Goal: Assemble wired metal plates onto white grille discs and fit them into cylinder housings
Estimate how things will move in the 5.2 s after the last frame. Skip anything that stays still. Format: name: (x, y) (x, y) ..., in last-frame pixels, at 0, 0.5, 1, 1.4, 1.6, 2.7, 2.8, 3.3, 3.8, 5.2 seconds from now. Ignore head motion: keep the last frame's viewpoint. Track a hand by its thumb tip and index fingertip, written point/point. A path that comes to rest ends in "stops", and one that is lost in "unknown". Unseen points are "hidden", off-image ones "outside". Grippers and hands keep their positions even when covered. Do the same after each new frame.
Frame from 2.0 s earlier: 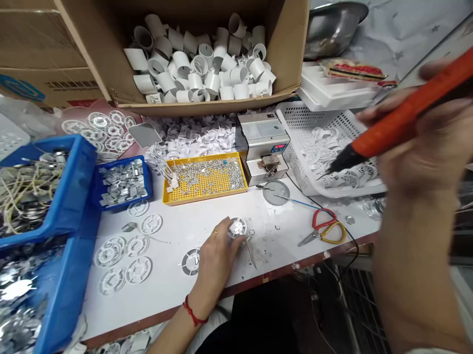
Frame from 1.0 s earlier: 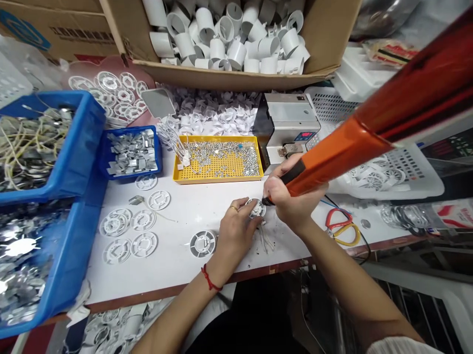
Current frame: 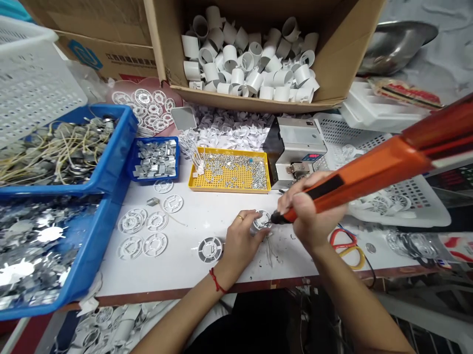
orange electric screwdriver: (355, 180) (319, 203) (383, 131) (368, 142) (370, 156) (383, 158) (385, 134) (305, 194) (295, 216) outside
white cylinder housing with grille disc and wires: (211, 250) (211, 250) (211, 250) (217, 236) (232, 230) (230, 229) (231, 228) (234, 231) (231, 232) (237, 233)
left hand: (265, 228)/(263, 217) (263, 226)/(259, 208) (263, 227)/(254, 201) (225, 242)/(212, 224) (239, 234)/(229, 222) (237, 235)/(226, 222) (237, 235)/(226, 221) (241, 235)/(230, 222) (236, 234)/(229, 223) (240, 245)/(241, 241)
right hand: (293, 187)/(310, 185) (259, 215)/(276, 208) (325, 138)/(336, 146) (329, 141)/(338, 149) (315, 155)/(325, 166) (300, 160)/(298, 167) (329, 137)/(336, 147) (235, 217)/(255, 209) (216, 234)/(234, 227) (321, 229)/(313, 226)

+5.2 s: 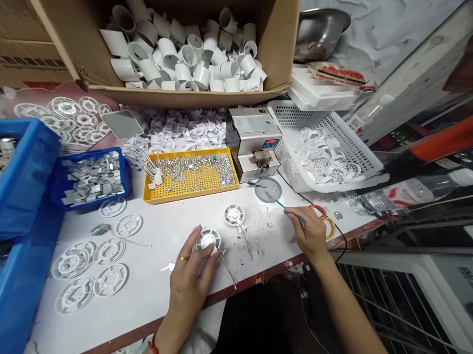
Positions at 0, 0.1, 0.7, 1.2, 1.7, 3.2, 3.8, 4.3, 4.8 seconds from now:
white cylinder housing with grille disc and wires: (208, 242) (210, 242) (208, 250) (208, 251) (209, 252) (205, 252) (207, 249) stops
thin blue-handled brush: (282, 206) (282, 208) (246, 275) (231, 272) (198, 275) (207, 227) (198, 227) (199, 226) (204, 225)
left hand: (214, 253)/(214, 249) (214, 252)/(214, 250) (216, 258)/(195, 240) (218, 260)/(197, 242) (218, 260)/(198, 243) (209, 249)/(194, 230) (206, 247)/(196, 233) (204, 245)/(192, 233) (208, 241)/(194, 231)
right hand: (291, 213)/(283, 213) (290, 216)/(283, 216) (274, 289)/(260, 282) (259, 277)/(244, 275) (228, 266)/(224, 275) (238, 232)/(228, 230) (227, 234)/(214, 233) (228, 232)/(214, 234) (231, 231)/(218, 231)

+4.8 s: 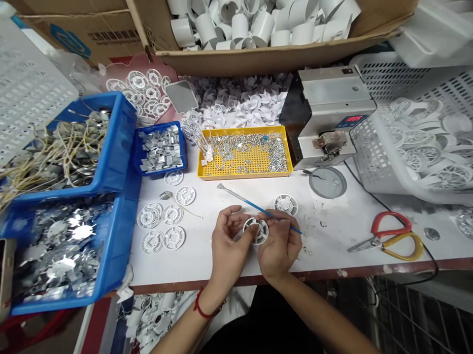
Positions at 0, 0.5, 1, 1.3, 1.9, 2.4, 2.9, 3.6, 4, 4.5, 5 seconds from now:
white cylinder housing with grille disc and wires: (285, 206) (285, 206) (285, 206) (285, 206) (285, 206) (285, 206) (285, 206) (285, 206) (285, 206) (289, 211) (280, 223)
white cylinder housing with grille disc and wires: (256, 231) (256, 231) (256, 232) (256, 231) (255, 234) (254, 234) (255, 234) (255, 232) (255, 233) (226, 220) (226, 220)
thin blue-handled brush: (259, 208) (259, 209) (259, 210) (259, 210) (258, 209) (258, 210) (256, 213) (255, 211) (261, 211) (309, 194) (288, 195)
left hand: (256, 223)/(241, 209) (261, 225)/(243, 207) (260, 227)/(246, 208) (262, 228)/(250, 208) (265, 231)/(254, 212) (254, 243)/(254, 230) (254, 241)/(255, 229) (249, 245)/(258, 231) (250, 243)/(252, 229) (294, 221)/(291, 201) (279, 236)/(289, 230)
right hand: (285, 220)/(269, 216) (283, 220)/(268, 216) (283, 221)/(268, 217) (282, 222)/(268, 218) (283, 217)/(268, 214) (279, 222)/(266, 216) (277, 222)/(263, 217) (276, 221)/(263, 217) (291, 222)/(276, 217) (332, 205)/(318, 200) (314, 201)/(300, 199)

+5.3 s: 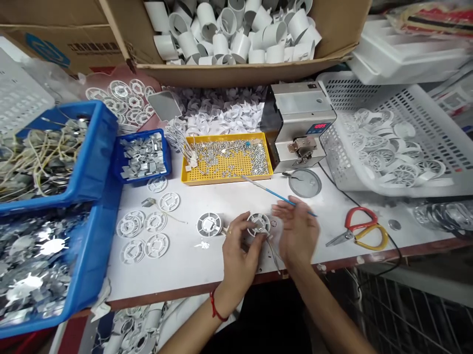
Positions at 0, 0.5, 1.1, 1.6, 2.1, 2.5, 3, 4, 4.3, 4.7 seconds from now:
thin blue-handled brush: (279, 198) (312, 251) (281, 223) (243, 195) (332, 232) (273, 200) (269, 199) (336, 194) (338, 190) (330, 199)
left hand: (261, 233)/(257, 226) (264, 232)/(254, 212) (265, 232)/(256, 214) (263, 232)/(257, 215) (265, 233)/(255, 214) (264, 221)/(258, 207) (259, 217)/(259, 209) (265, 231)/(258, 208) (263, 231)/(256, 207) (264, 232)/(253, 208)
right hand: (305, 203)/(292, 201) (334, 260)/(318, 250) (274, 222)/(279, 230) (230, 200)/(250, 208) (345, 222)/(324, 228) (300, 206)/(286, 204) (291, 205)/(275, 203) (347, 191)/(334, 196) (358, 190)/(338, 192) (344, 197)/(327, 202)

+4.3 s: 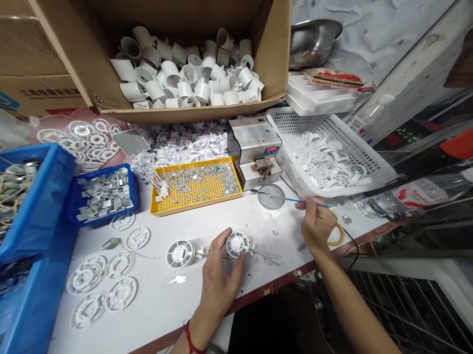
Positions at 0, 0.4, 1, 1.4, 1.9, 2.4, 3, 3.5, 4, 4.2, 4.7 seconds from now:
thin blue-handled brush: (297, 202) (291, 210) (282, 267) (273, 264) (268, 255) (279, 262) (284, 263) (288, 264) (289, 265) (289, 266) (298, 206)
left hand: (241, 252)/(230, 230) (242, 253)/(228, 231) (243, 256)/(228, 234) (244, 256)/(229, 235) (244, 256)/(229, 234) (245, 255)/(229, 234) (246, 256)/(230, 235) (246, 256)/(230, 235) (246, 257)/(230, 234) (246, 257)/(230, 235) (234, 249)/(215, 222)
right hand: (309, 199)/(298, 203) (300, 207)/(291, 214) (291, 269)/(277, 267) (277, 262)/(266, 269) (269, 254)/(264, 263) (286, 263)/(276, 270) (294, 268)/(281, 267) (300, 273)/(287, 270) (300, 271)/(287, 268) (298, 273)/(286, 271) (307, 204)/(301, 206)

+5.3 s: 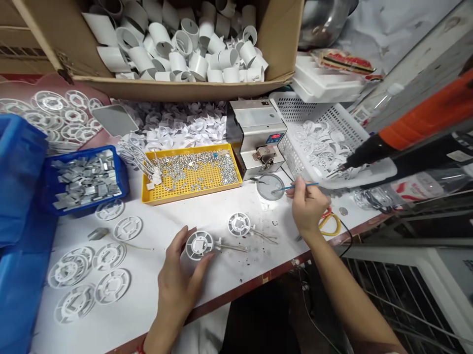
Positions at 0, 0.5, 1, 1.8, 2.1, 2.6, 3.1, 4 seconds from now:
white cylinder housing with grille disc and wires: (199, 246) (198, 250) (200, 256) (200, 256) (201, 255) (202, 255) (201, 256) (197, 249)
thin blue-handled brush: (294, 187) (298, 196) (243, 263) (204, 263) (221, 263) (232, 262) (252, 261) (306, 201)
left hand: (209, 252)/(184, 228) (211, 251)/(184, 232) (214, 258)/(186, 241) (214, 259)/(188, 241) (215, 258)/(189, 241) (216, 257)/(190, 241) (216, 257)/(191, 241) (208, 253)/(188, 235)
right hand: (298, 179)/(291, 189) (317, 190)/(304, 197) (253, 263)/(239, 264) (202, 262)/(204, 273) (222, 262)/(220, 279) (239, 258)/(228, 272) (263, 266)/(249, 265) (326, 199)/(314, 202)

